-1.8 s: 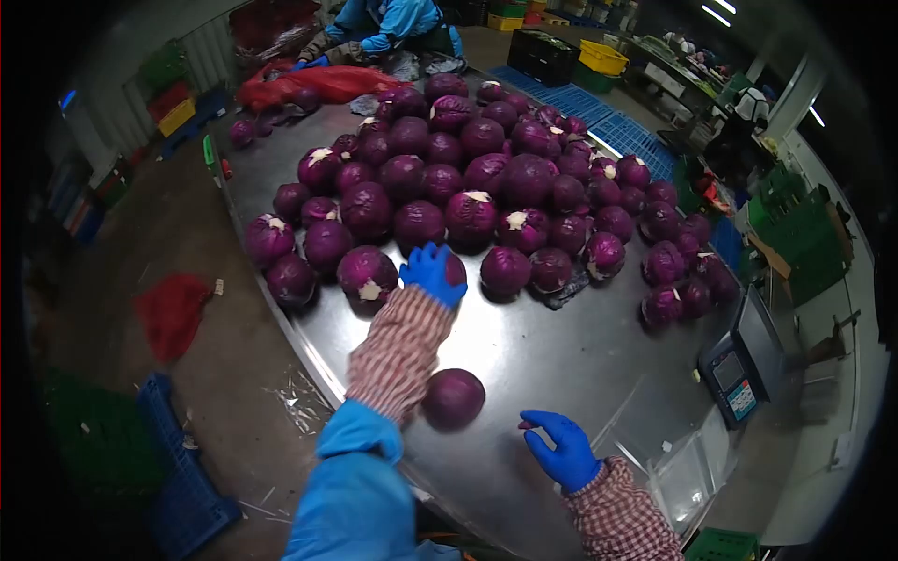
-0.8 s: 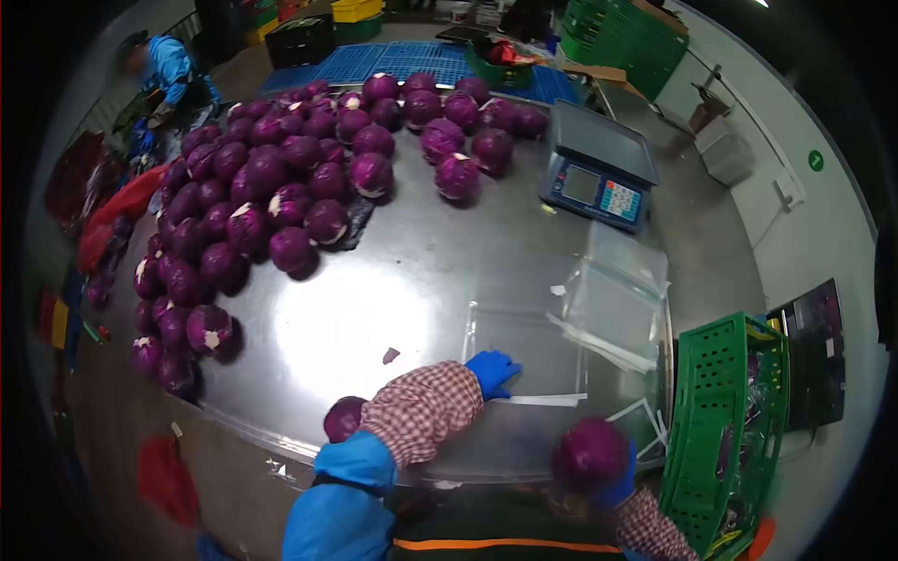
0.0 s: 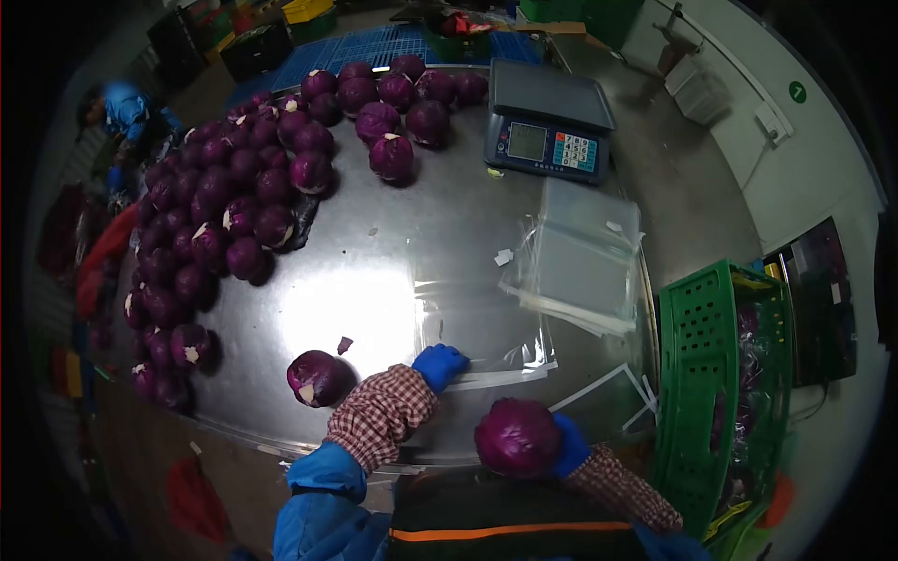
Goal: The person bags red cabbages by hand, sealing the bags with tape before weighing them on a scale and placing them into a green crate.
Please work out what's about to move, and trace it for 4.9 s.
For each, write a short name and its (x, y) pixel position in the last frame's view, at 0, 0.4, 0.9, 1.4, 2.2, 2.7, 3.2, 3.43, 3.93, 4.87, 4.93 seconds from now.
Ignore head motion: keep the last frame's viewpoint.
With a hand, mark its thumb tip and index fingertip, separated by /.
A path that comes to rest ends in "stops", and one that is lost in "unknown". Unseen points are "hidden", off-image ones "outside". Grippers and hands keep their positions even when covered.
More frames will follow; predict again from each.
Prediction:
red cabbage: (516, 438) (434, 310) (434, 310) (434, 310) (434, 310) (434, 310) (434, 310) (434, 310) (434, 310) (429, 413) (430, 416)
clear plastic bag: (484, 328) (449, 332) (422, 305) (413, 317) (400, 329) (384, 334) (344, 382) (351, 379) (342, 371) (402, 417) (409, 419)
white tape backing strip: (502, 377) (481, 378) (459, 389) (429, 402) (428, 404) (423, 405) (360, 442) (362, 432) (690, 372) hidden hidden
left hand: (458, 370)/(466, 363) (441, 351)/(448, 336) (411, 360)/(393, 355) (418, 389)/(421, 390) (381, 393)/(395, 393) (353, 377)/(365, 378) (342, 430)/(352, 428) (348, 437)/(355, 427) (309, 425)/(324, 420) (326, 412)/(340, 418) (335, 419)/(348, 427)
right hand: (549, 414)/(520, 409) (493, 373)/(506, 343) (494, 340)/(494, 319) (431, 407)/(427, 400) (411, 454)/(402, 446) (430, 348)/(421, 342) (343, 449)/(334, 441) (341, 450)/(336, 439) (658, 383)/(654, 369) (479, 379)/(481, 388) (480, 390)/(484, 394)

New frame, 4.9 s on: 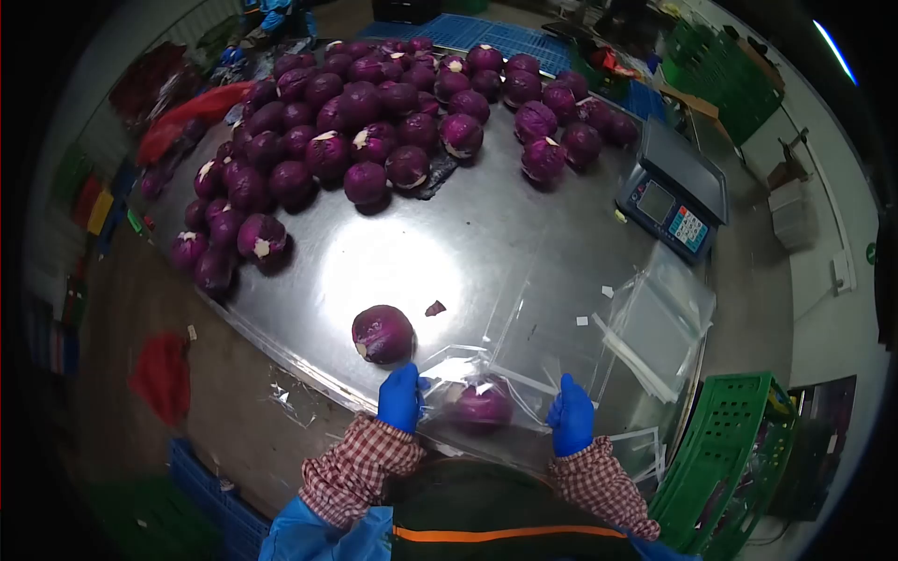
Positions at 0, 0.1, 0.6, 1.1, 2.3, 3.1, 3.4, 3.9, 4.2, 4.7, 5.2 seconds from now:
red cabbage: (382, 334) (382, 334) (382, 334) (382, 334) (382, 334) (382, 334) (382, 334) (382, 334) (382, 334) (425, 322) (459, 250)
red cabbage: (481, 404) (479, 407) (473, 438) (466, 424) outside (710, 550) (698, 548) hidden hidden hidden hidden
red cabbage: (261, 238) (261, 238) (261, 238) (261, 238) (261, 238) (261, 238) (261, 238) (261, 238) (261, 238) (261, 238) (268, 258)
clear plastic bag: (484, 398) (483, 402) (475, 430) (480, 417) outside (711, 551) (700, 547) hidden hidden hidden hidden
left hand: (407, 366)/(418, 378) (409, 376)/(418, 389) (435, 422)/(431, 403) (498, 418)/(526, 387) (567, 343)/(569, 330) (570, 361)/(579, 343) (546, 367)/(552, 352) (520, 406)/(529, 392) (398, 359)/(348, 327) (352, 307)/(311, 276) (263, 249)/(263, 243)
right hand: (565, 389)/(562, 398) (558, 400)/(557, 404) (516, 442)/(522, 421) (490, 443)/(500, 400) unknown

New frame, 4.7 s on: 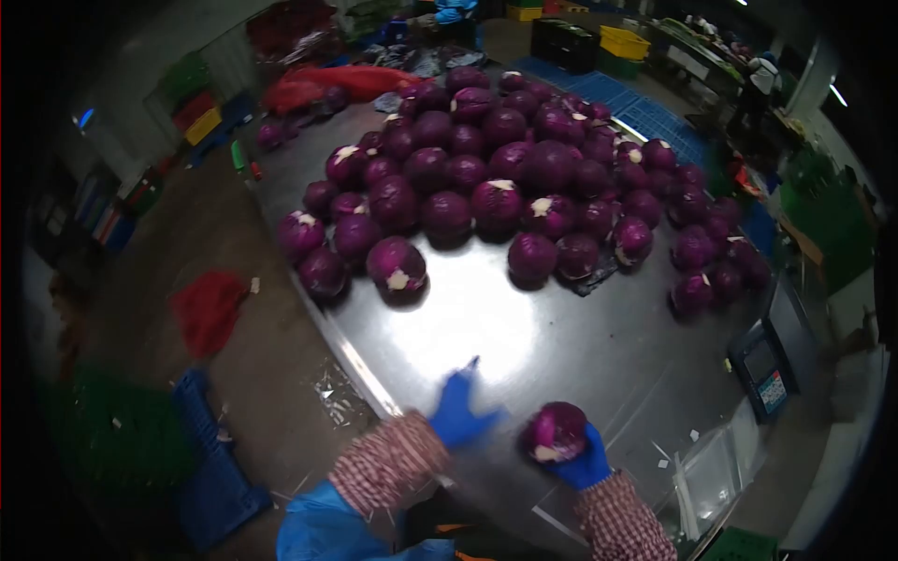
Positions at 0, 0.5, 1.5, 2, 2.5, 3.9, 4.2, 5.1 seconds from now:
red cabbage: (556, 432) (605, 368) (596, 342) stops
red cabbage: (396, 268) (394, 285) (683, 551) (795, 376) (796, 340) (630, 511) (650, 453) (628, 460)
clear plastic bag: (617, 456) (617, 456) (617, 456) (611, 457) (658, 443) (617, 462) (628, 436) (624, 483)
white tape backing strip: (558, 526) (558, 526) (558, 526) (599, 518) (645, 486) hidden hidden (598, 553)
left hand: (494, 397)/(460, 348) (393, 276)/(394, 268) (592, 520)/(611, 510) (601, 518)/(618, 512) (682, 457)/(689, 449) (632, 532)/(660, 507) (640, 507)/(684, 494) (621, 516)/(604, 519)
right hand: (590, 424)/(560, 413) (599, 373)/(630, 349) (708, 558)/(708, 540) (800, 377)/(815, 373) (836, 372)/(835, 364) (649, 549)/(637, 529) (665, 489)/(685, 476) (697, 520)/(688, 522)

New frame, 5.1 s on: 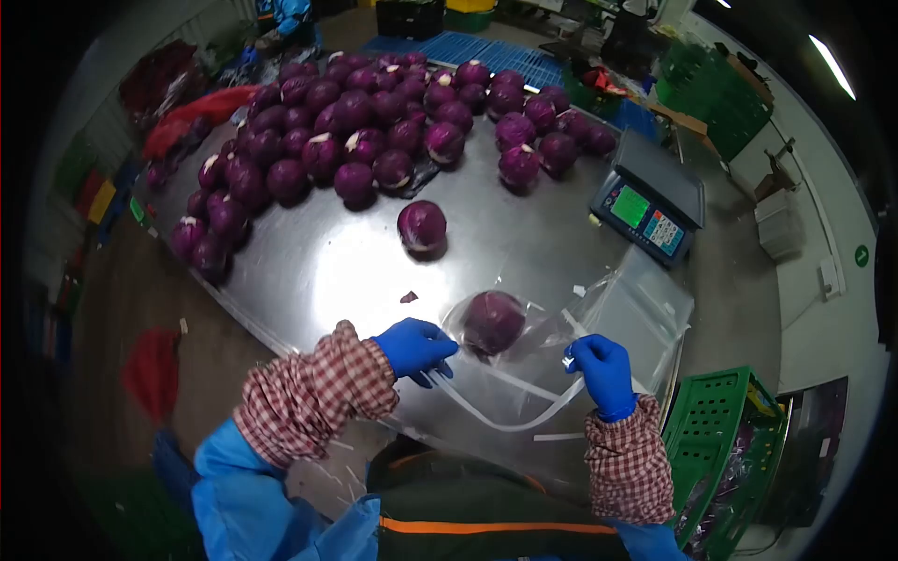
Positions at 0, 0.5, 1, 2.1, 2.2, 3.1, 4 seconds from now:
red cabbage: (492, 323) (492, 323) (492, 323) (492, 323) (492, 323) (455, 398) (440, 416)
clear plastic bag: (494, 341) (482, 336) (469, 333) (466, 334) (466, 334) (457, 388) (459, 412)
white tape backing strip: (505, 425) (436, 378) (415, 374) (644, 418) (689, 456) hidden hidden
left hand: (456, 346)/(449, 359) (427, 368)/(434, 384) (417, 353)/(423, 370) (407, 346)/(424, 365) (378, 342)/(395, 356) (404, 344)/(406, 360) (472, 383)/(481, 393)
right hand: (576, 343)/(569, 350) (429, 390)/(429, 379) (416, 382)/(417, 369) (674, 388)/(687, 384) (761, 508)/(743, 527) (535, 364)/(531, 378) (483, 416)/(473, 400)

